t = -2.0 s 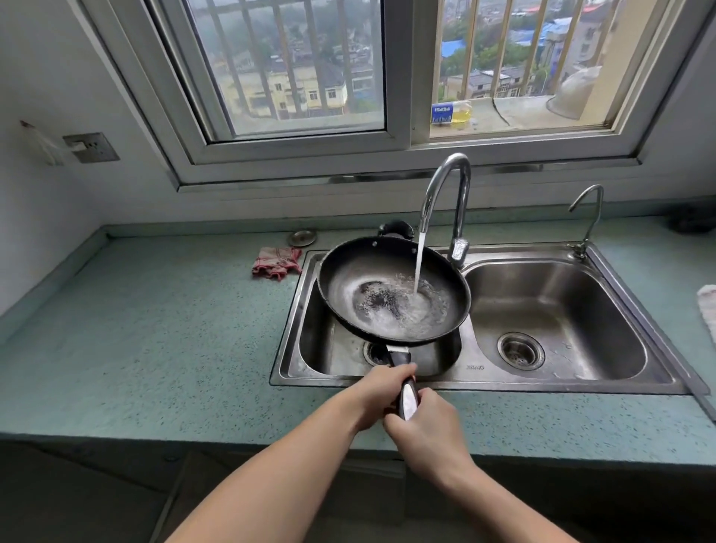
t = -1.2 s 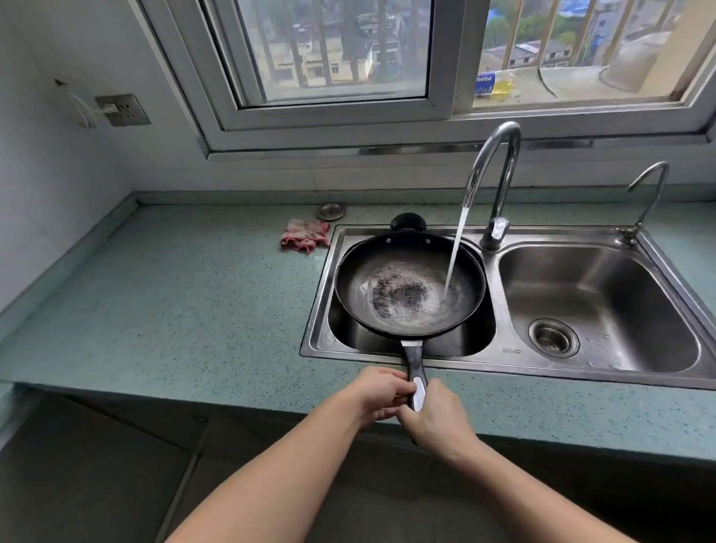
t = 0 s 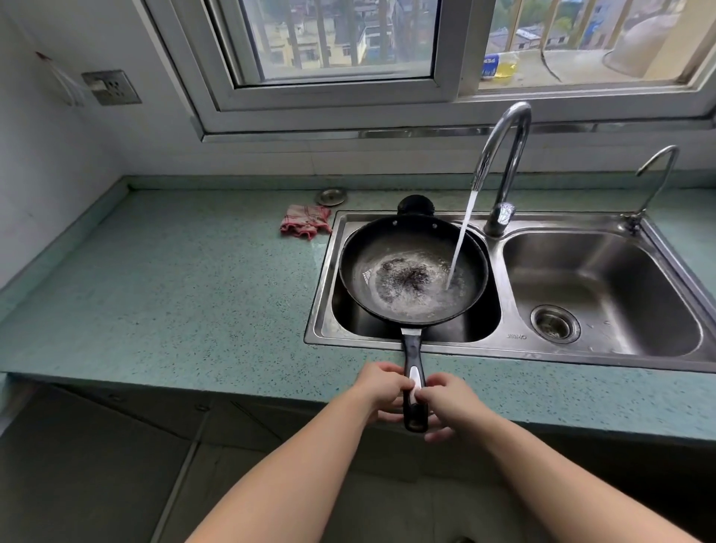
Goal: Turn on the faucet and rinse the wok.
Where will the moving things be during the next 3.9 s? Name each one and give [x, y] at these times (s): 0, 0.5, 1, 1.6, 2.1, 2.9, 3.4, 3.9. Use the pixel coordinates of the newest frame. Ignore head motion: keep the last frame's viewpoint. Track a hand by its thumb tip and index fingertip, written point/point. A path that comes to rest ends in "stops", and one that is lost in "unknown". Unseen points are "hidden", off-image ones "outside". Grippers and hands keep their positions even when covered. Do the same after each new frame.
left hand: [413, 388]/[408, 371] [391, 346]/[385, 327] [405, 315]/[407, 286] [450, 256]/[445, 240] [456, 239]/[449, 226] [449, 252]/[445, 239] [444, 255]/[439, 238] [408, 338]/[408, 315]
right hand: [419, 394]/[420, 384] [442, 360]/[443, 360] [473, 318]/[470, 308] [506, 248]/[500, 255] [501, 221]/[497, 238] [498, 232]/[497, 243] [461, 244]/[460, 249] [422, 348]/[424, 353]

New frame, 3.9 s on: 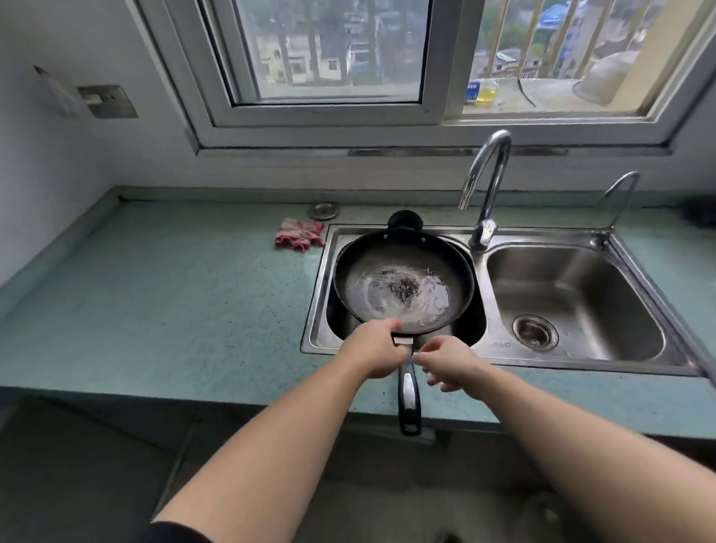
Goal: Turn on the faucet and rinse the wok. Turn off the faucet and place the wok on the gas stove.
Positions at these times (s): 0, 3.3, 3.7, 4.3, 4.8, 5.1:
black wok: [404, 282] [404, 262] [376, 256] [396, 267] [404, 258] [399, 251]
right hand: [416, 356]/[417, 360] [431, 378]/[448, 379] [432, 378]/[427, 380] [424, 389]/[433, 386] [422, 371]/[432, 372] [444, 375]/[457, 371]

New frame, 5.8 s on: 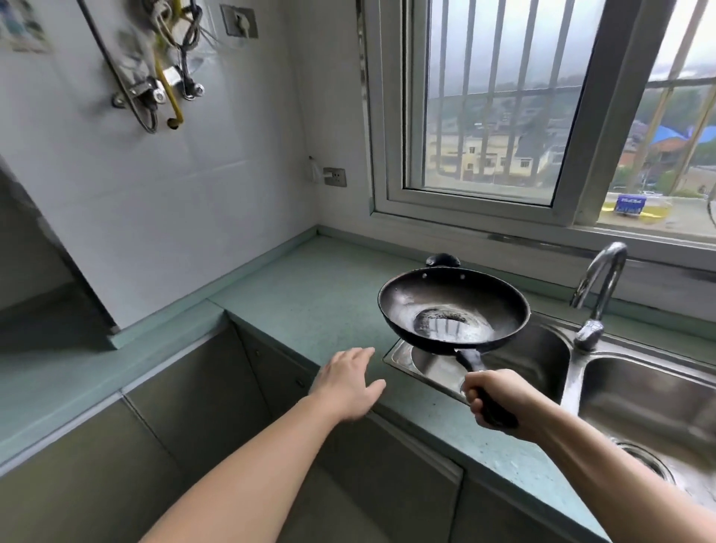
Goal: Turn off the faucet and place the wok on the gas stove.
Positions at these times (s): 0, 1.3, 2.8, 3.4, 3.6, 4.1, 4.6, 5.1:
black wok: [453, 310] [26, 403] outside outside outside outside outside outside
left hand: [383, 376]/[371, 342] outside outside outside outside outside outside outside
right hand: [463, 391]/[468, 386] [108, 450]/[113, 443] outside outside outside outside outside outside

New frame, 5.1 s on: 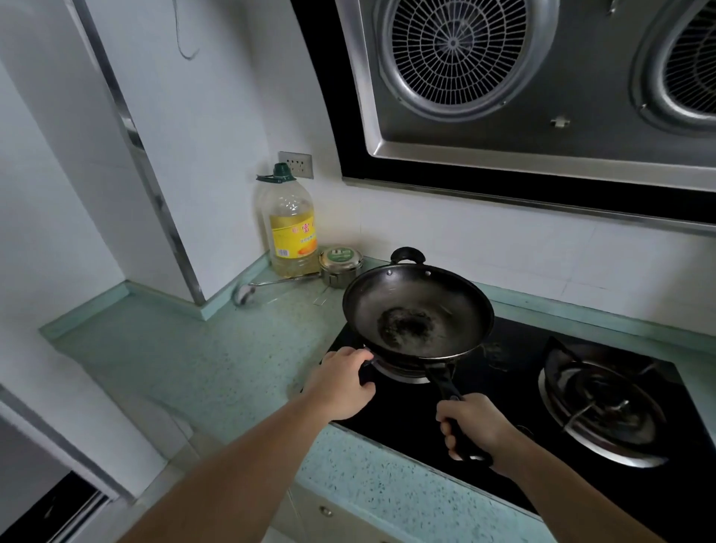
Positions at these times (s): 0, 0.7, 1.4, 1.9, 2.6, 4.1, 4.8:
black wok: [418, 313] [429, 319] [401, 327] [404, 333] [385, 327] [384, 320] [382, 316]
left hand: [373, 379]/[371, 350] [426, 414]/[416, 387] [460, 462]/[451, 433] [412, 451]/[410, 433] [363, 472]/[362, 444] [362, 433]/[375, 425] [358, 429]/[369, 421]
right hand: [440, 422]/[447, 426] [458, 380]/[446, 407] [467, 437]/[467, 449] [406, 434]/[405, 442] [357, 451]/[350, 443] [362, 408]/[354, 412] [361, 406]/[352, 411]

